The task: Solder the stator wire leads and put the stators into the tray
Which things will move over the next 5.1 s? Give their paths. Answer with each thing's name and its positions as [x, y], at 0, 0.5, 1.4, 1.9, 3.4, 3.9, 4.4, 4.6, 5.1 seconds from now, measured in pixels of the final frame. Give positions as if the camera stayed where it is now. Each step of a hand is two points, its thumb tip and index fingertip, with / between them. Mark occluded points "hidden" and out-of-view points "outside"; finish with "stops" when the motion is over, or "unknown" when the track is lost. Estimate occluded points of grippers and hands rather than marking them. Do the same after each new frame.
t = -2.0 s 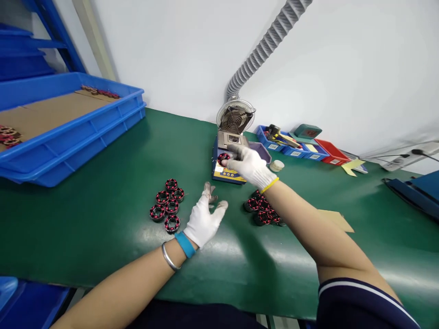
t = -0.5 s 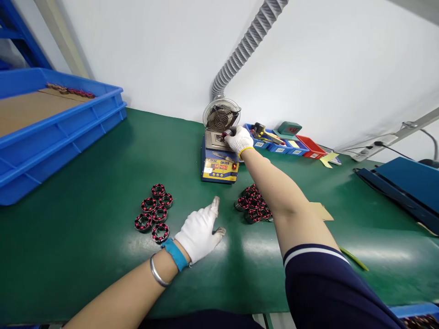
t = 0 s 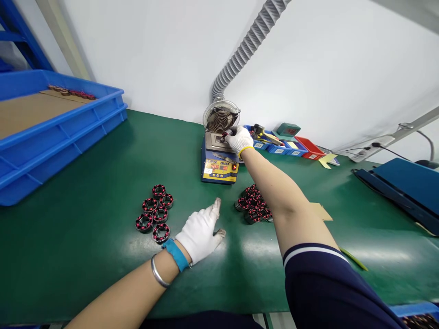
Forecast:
black ring stator with red windings: [228, 133] [230, 155] [234, 198] stops
black ring stator with red windings: [167, 200] [167, 200] [208, 206] [210, 212] [223, 208] [224, 207] [238, 172] [235, 140] [228, 131]
left hand: [219, 229]/[218, 199] [208, 213]/[200, 191] [206, 219]/[202, 195] [213, 216]/[208, 203] [220, 212]/[213, 216] [221, 219]/[219, 222] [226, 225]/[223, 213] [226, 236]/[227, 219] [224, 239]/[226, 222]

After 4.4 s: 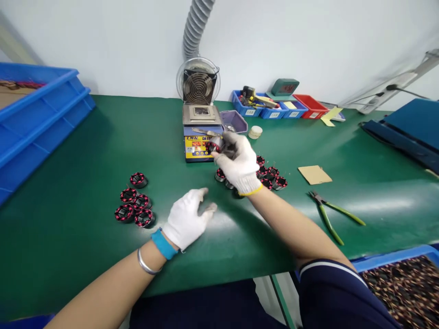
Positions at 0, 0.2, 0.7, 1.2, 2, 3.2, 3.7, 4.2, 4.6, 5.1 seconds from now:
black ring stator with red windings: [215, 145] [210, 107] [205, 99] [207, 110] [186, 180] [210, 93] [215, 100] [196, 130] [193, 176] [211, 100]
left hand: [210, 204]/[207, 192] [213, 214]/[214, 198] [211, 217]/[214, 201] [206, 197]/[197, 177] [190, 188]/[182, 170] [208, 211]/[205, 183] [208, 211]/[206, 183] [197, 188]/[191, 180] [189, 188]/[189, 191] [210, 207]/[207, 194]
right hand: [213, 152]/[220, 133] [211, 116]/[213, 96] [208, 111]/[203, 94] [204, 117]/[210, 98] [182, 175]/[187, 175] [211, 104]/[213, 89] [214, 101]/[215, 96] [196, 133]/[200, 125] [192, 182]/[193, 170] [210, 103]/[211, 99]

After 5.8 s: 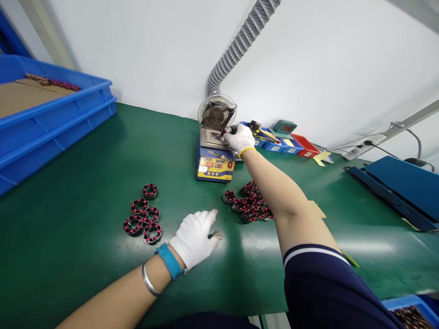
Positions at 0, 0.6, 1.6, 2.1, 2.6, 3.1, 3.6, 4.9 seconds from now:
black ring stator with red windings: [150, 191] [150, 191] [183, 210] [198, 219] [202, 221] [202, 221] [202, 222] [219, 209]
left hand: [217, 231]/[215, 211] [218, 231]/[216, 211] [176, 194]/[159, 192] [203, 222]/[197, 203] [203, 225]/[198, 219] [204, 226]/[199, 218] [205, 226]/[202, 214] [210, 223]/[211, 228]
right hand: [225, 133]/[228, 131] [227, 134]/[228, 133] [228, 192]/[226, 181] [208, 224]/[204, 206] [210, 222]/[205, 218] [215, 218]/[206, 204] [218, 211]/[214, 216] [219, 215]/[219, 201]

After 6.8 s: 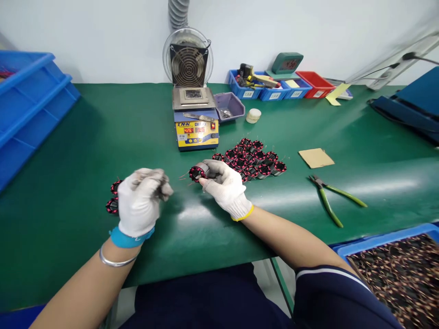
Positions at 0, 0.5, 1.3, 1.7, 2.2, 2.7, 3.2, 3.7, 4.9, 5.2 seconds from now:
black ring stator with red windings: [198, 173] [202, 170] [203, 167] [202, 79] [191, 80] [190, 71] [171, 159] [189, 160] [196, 84] [196, 79]
left hand: [161, 171]/[162, 176] [172, 171]/[177, 177] [169, 174]/[170, 181] [207, 195]/[201, 190] [204, 193]/[199, 188] [200, 187]/[193, 172] [176, 173]/[162, 157] [194, 182]/[178, 161] [200, 193]/[196, 167] [200, 193]/[196, 168]
right hand: [198, 179]/[201, 164] [202, 179]/[206, 162] [201, 178]/[205, 160] [202, 89]/[204, 79] [191, 95]/[191, 80] [190, 82]/[191, 74] [165, 163]/[164, 146] [184, 159]/[180, 147] [193, 89]/[196, 77] [194, 79]/[199, 71]

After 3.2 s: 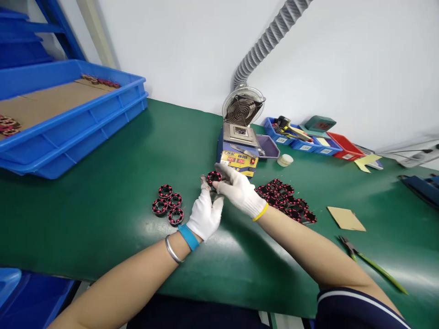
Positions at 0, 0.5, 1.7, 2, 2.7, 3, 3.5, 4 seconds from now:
black ring stator with red windings: [215, 179] [231, 186] [247, 124] [250, 122] [246, 193] stops
black ring stator with red windings: [176, 217] [176, 217] [176, 217] [176, 217] [198, 215] [208, 215] [224, 214] [222, 215]
left hand: [220, 194]/[207, 175] [229, 206]/[216, 182] [230, 218]/[230, 192] [230, 219]/[231, 193] [229, 211]/[213, 181] [189, 227]/[176, 219] [229, 218]/[228, 203] [230, 219]/[228, 198]
right hand: [213, 183]/[213, 167] [231, 184]/[226, 172] [244, 128]/[247, 119] [249, 122]/[253, 116] [247, 184]/[246, 174] [222, 234]/[216, 220] [235, 219]/[232, 207] [227, 223]/[228, 206]

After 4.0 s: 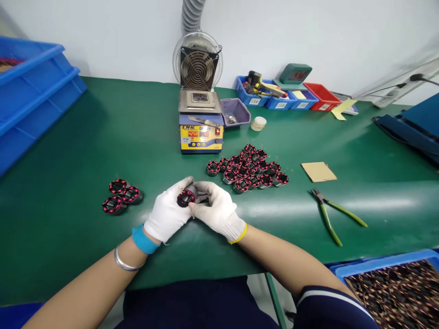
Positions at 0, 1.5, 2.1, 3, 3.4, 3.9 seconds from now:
black ring stator with red windings: [187, 197] [197, 191] [210, 73] [197, 92] [165, 173] [195, 129]
left hand: [194, 200]/[191, 179] [180, 191]/[176, 204] [192, 207]/[192, 205] [184, 191]/[182, 177] [168, 182]/[151, 163] [188, 194]/[168, 165]
right hand: [190, 205]/[192, 186] [195, 194]/[202, 180] [208, 81]/[213, 74] [193, 90]/[203, 86] [153, 175]/[160, 160] [189, 131]/[193, 123]

